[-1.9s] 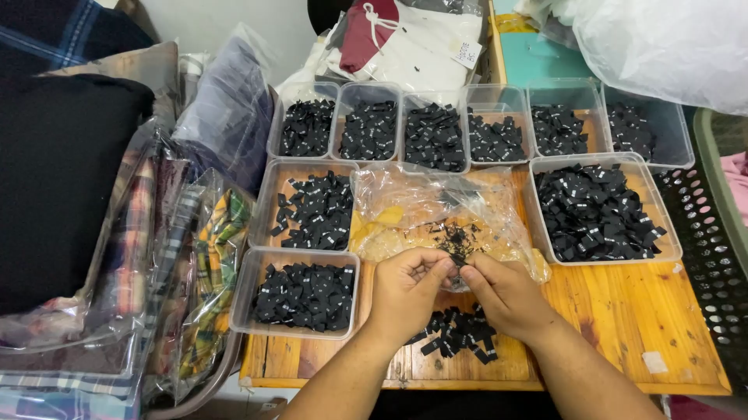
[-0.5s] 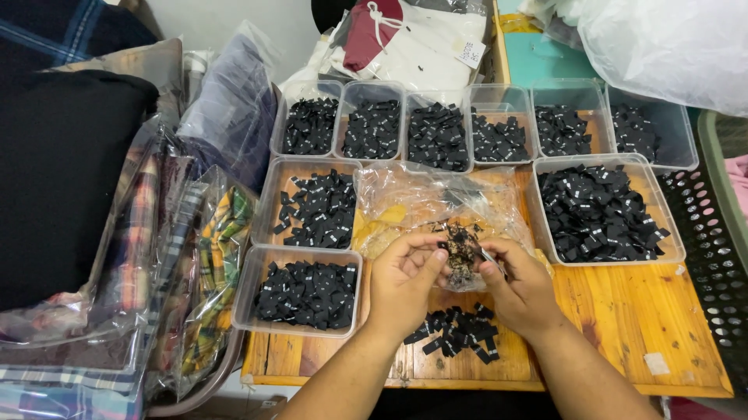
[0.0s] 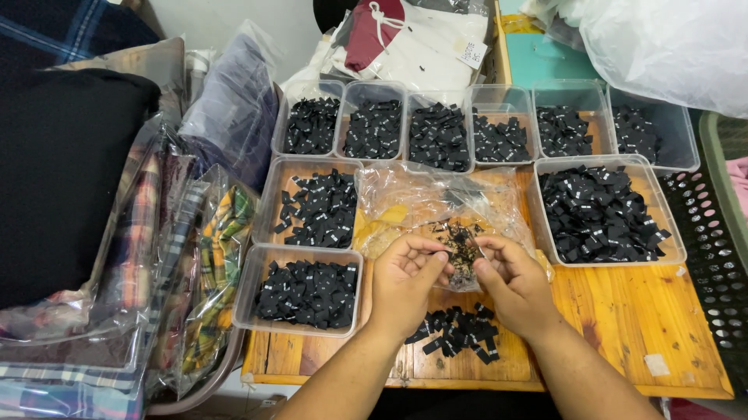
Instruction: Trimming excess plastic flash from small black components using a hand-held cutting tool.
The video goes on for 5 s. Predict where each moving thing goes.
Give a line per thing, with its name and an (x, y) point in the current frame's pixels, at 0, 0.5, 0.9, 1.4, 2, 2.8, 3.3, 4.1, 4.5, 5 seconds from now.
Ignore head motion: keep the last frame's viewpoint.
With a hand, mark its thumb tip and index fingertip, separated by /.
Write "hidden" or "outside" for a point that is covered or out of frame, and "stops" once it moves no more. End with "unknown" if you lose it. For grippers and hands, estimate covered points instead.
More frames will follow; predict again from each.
small black thread snips: (486, 257) (496, 261) (497, 263) (478, 258) (488, 271) stops
left hand: (444, 255)/(442, 249) (462, 263)/(459, 254) (471, 266)/(472, 250) (447, 251)/(448, 241) (446, 249)/(445, 242) (451, 254)/(449, 248) stops
right hand: (481, 261)/(473, 241) (468, 265)/(469, 255) (470, 263)/(470, 258) (481, 256)/(463, 246) (473, 267)/(471, 248) (470, 266)/(473, 251) (470, 267)/(473, 254) (471, 269)/(475, 259) stops

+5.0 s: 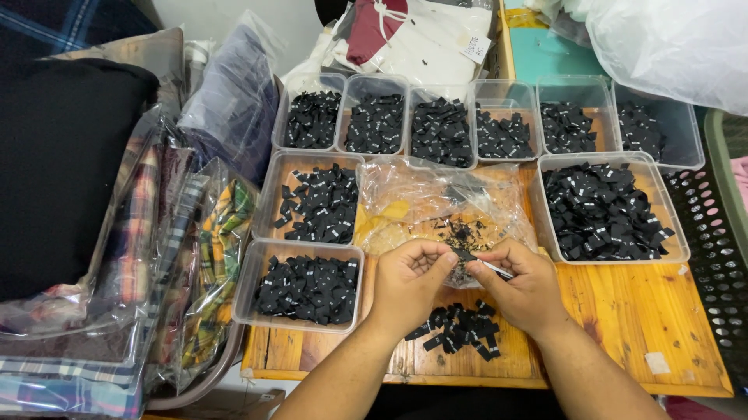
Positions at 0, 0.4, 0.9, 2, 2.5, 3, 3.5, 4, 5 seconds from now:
small black label piece: (463, 254) (454, 248) (443, 264) (439, 272) (366, 276) (318, 268) hidden hidden hidden
left hand: (455, 254)/(454, 248) (442, 248)/(451, 235) (426, 246)/(449, 230) (434, 282)/(436, 258) (361, 284)/(358, 261) (325, 271)/(315, 257) (349, 346)/(314, 279) (356, 334)/(322, 275) (423, 336)/(422, 298)
right hand: (473, 262)/(476, 256) (488, 255)/(490, 235) (461, 273)/(471, 246) (478, 262)/(484, 245) (478, 261)/(485, 244) (480, 261)/(487, 245) (476, 262)/(483, 250) (473, 268)/(478, 253) (465, 277)/(467, 260)

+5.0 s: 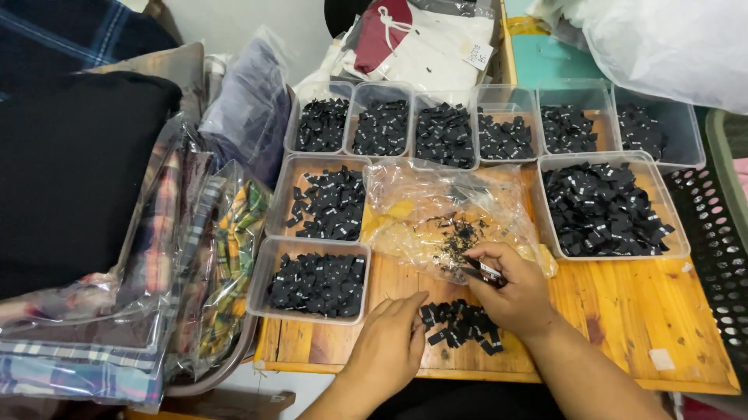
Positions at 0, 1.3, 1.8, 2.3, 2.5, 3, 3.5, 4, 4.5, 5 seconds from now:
small black thread snips: (484, 272) (506, 260) (502, 262) (506, 261) (505, 265) (505, 263) (507, 261) (509, 256) (510, 251) (509, 248)
left hand: (427, 329)/(426, 293) (472, 261)/(475, 239) (471, 260)/(477, 246) (469, 259)/(476, 252) (466, 260)/(475, 253) (476, 265)/(479, 259) (471, 263)/(475, 259) (465, 255)/(467, 249) (466, 254)/(466, 247) (457, 251)/(469, 246)
right hand: (467, 272)/(469, 255) (486, 258)/(480, 250) (479, 256)/(474, 254) (479, 260)/(478, 258) (480, 262)/(478, 260) (476, 264)/(477, 265) (488, 254)/(480, 258) (495, 251)/(481, 244) (484, 250)/(479, 245) (480, 249)/(478, 247)

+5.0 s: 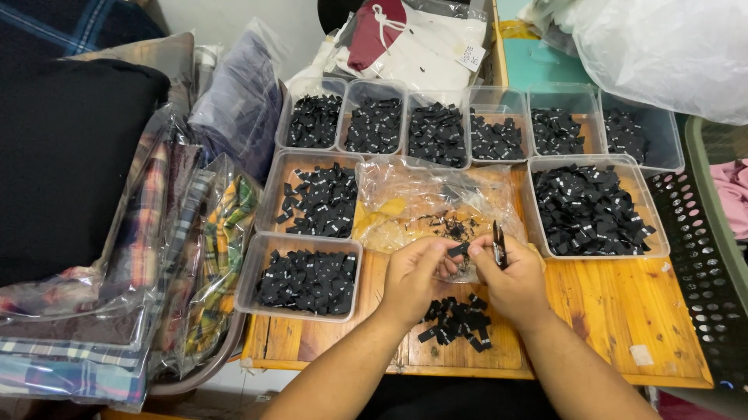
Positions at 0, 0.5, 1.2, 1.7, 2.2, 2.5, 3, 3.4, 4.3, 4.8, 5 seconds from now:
small black thread snips: (499, 246) (487, 253) (475, 266) (476, 267) (477, 267) (476, 267) (477, 267) (477, 267) (481, 256) stops
left hand: (449, 248)/(461, 243) (444, 242)/(446, 235) (444, 248)/(446, 242) (446, 251)/(449, 246) (447, 251)/(449, 247) (447, 251)/(450, 247) (447, 250)/(449, 248) (446, 250)/(448, 247) (445, 243)/(448, 243) (460, 253)/(460, 245) (458, 251)/(458, 247)
right hand: (471, 247)/(469, 244) (472, 251)/(461, 239) (460, 258)/(455, 248) (460, 260)/(460, 248) (461, 261)/(462, 250) (460, 260)/(461, 249) (460, 259)/(461, 249) (460, 258)/(462, 250) (469, 248)/(465, 247) (462, 255)/(463, 238) (463, 249)/(460, 240)

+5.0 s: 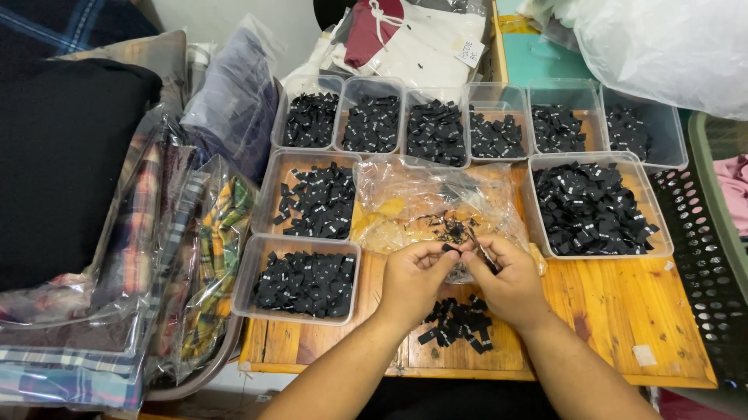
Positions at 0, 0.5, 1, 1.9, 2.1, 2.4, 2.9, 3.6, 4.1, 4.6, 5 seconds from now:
left hand: (459, 252)/(458, 248) (454, 248)/(454, 241) (456, 258)/(451, 224) (447, 247)/(448, 234) (447, 246)/(446, 236) (445, 244)/(446, 240) (444, 248)/(446, 244) stops
right hand: (464, 250)/(460, 241) (461, 251)/(459, 245) (467, 247)/(465, 241) (477, 251)/(461, 257) (470, 253)/(462, 240) (466, 253)/(462, 242) (466, 255)/(461, 245) stops

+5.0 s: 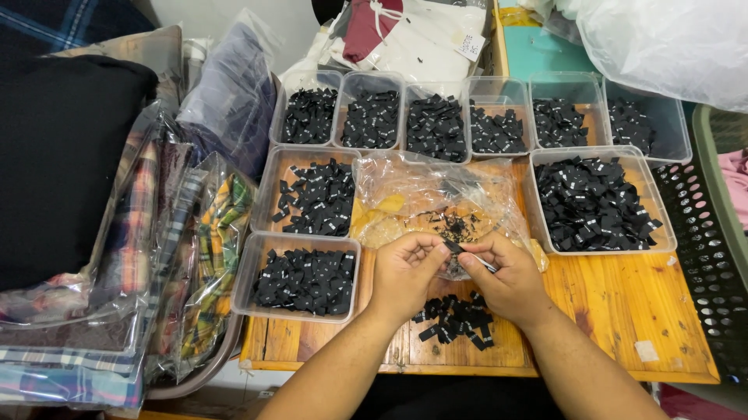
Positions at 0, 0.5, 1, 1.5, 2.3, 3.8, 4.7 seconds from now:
small black label piece: (453, 247) (453, 248) (454, 244) (444, 241) (431, 245) hidden hidden
left hand: (445, 247)/(448, 244) (445, 247)/(447, 245) (444, 246)/(447, 243) (417, 235)/(445, 235) (418, 243)/(429, 234) (399, 327)/(381, 295) (409, 312)/(410, 293)
right hand: (463, 254)/(460, 245) (462, 253)/(460, 247) (471, 247)/(465, 243) (473, 250)/(470, 231) (466, 253)/(470, 239) (476, 255)/(483, 242) (473, 257)/(479, 242)

